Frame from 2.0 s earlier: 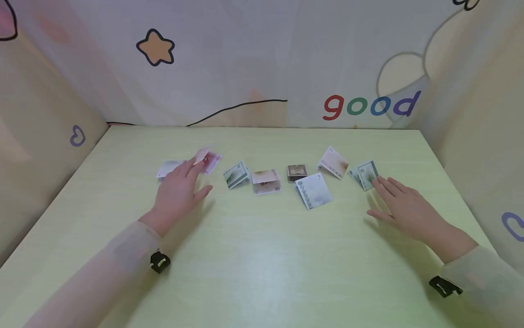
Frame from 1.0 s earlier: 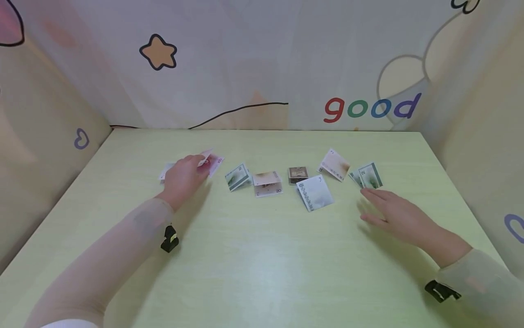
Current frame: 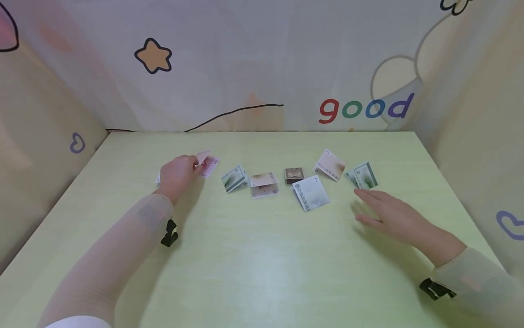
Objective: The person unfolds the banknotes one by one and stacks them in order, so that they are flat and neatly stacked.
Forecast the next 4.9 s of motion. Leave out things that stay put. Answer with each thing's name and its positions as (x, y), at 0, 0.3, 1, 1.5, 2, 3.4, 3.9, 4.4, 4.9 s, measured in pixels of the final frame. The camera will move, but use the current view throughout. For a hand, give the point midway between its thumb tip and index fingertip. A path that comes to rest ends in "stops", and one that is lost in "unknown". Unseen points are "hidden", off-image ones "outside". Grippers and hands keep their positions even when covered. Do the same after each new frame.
pink 100 banknote: (208, 164) (207, 166) (202, 178) (199, 184) (207, 195) (277, 217) (286, 217) (287, 220) (285, 227)
left hand: (206, 168) (202, 167) (192, 170) (185, 176) (188, 186) (257, 202) (266, 204) (264, 215) (286, 245)

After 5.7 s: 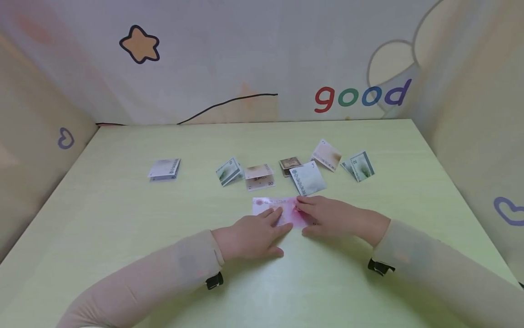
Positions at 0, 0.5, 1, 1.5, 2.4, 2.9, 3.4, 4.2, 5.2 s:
left hand: (289, 235) (291, 240) (291, 245) (290, 245) unknown
right hand: (299, 215) (292, 215) (293, 219) (290, 217) (290, 217) (290, 219) (290, 220) (299, 234) unknown

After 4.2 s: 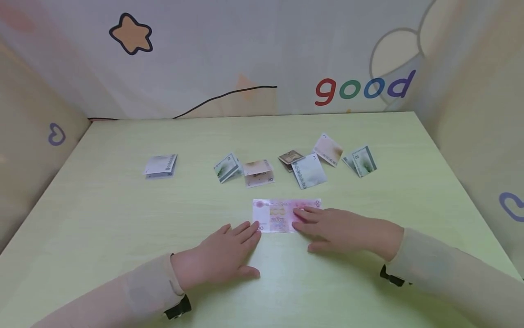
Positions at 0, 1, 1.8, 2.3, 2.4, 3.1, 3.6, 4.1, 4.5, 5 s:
green 50 banknote: (161, 166) (161, 166) (161, 166) (162, 166) (162, 166) (164, 168) (168, 173) (178, 176) (180, 184) (198, 187)
left hand: (264, 245) (204, 189) (169, 167) (164, 170) (164, 171) (160, 167) (160, 163) (164, 160) (167, 164) (183, 169)

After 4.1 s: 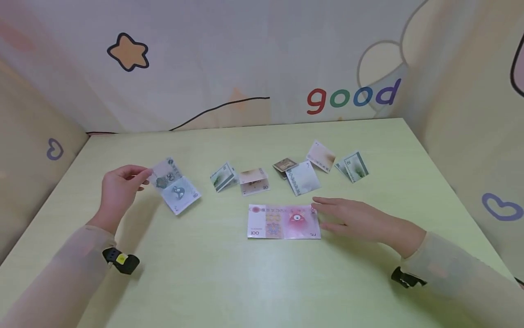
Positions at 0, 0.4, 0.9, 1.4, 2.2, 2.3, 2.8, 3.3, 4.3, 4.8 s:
green 50 banknote: (174, 186) (177, 193) (194, 196) (235, 198) (275, 205) (276, 205) (280, 206) (282, 205) (282, 213) (283, 213)
left hand: (161, 170) (164, 174) (180, 178) (213, 187) (251, 201) (253, 201) (258, 205) (260, 206) (269, 214) (270, 214)

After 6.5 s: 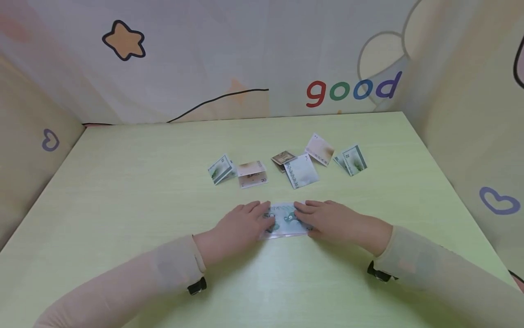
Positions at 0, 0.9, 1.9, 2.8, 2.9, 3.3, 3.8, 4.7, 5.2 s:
green 50 banknote: (283, 220) (280, 214) (283, 215) (276, 211) (276, 211) (275, 212) (275, 212) (283, 216) (283, 216)
left hand: (271, 224) (282, 240) (284, 241) (285, 241) (285, 242) (286, 241) (286, 243) (283, 242) (281, 240)
right hand: (301, 221) (300, 219) (299, 214) (290, 223) (290, 223) (289, 222) (289, 222) (299, 194) (309, 171)

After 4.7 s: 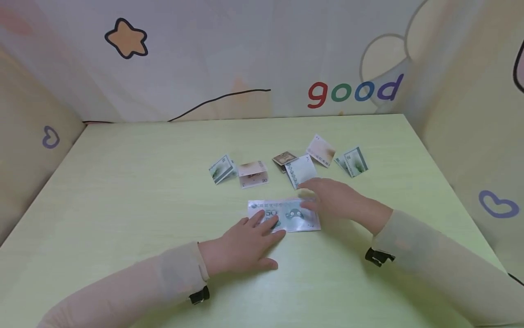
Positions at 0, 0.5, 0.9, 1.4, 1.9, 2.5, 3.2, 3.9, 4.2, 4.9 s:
green 50 banknote: (300, 170) (300, 170) (301, 172) (302, 173) (307, 167) (300, 171) (309, 170) (298, 183) (294, 186) (286, 193)
left hand: (283, 242) (281, 241) (275, 237) (273, 240) (272, 223) (277, 189) (279, 179) (272, 183) (263, 185) (253, 190)
right hand: (300, 194) (310, 172) (310, 167) (311, 162) (319, 158) (312, 163) (291, 188) (304, 172) (321, 166) (317, 182)

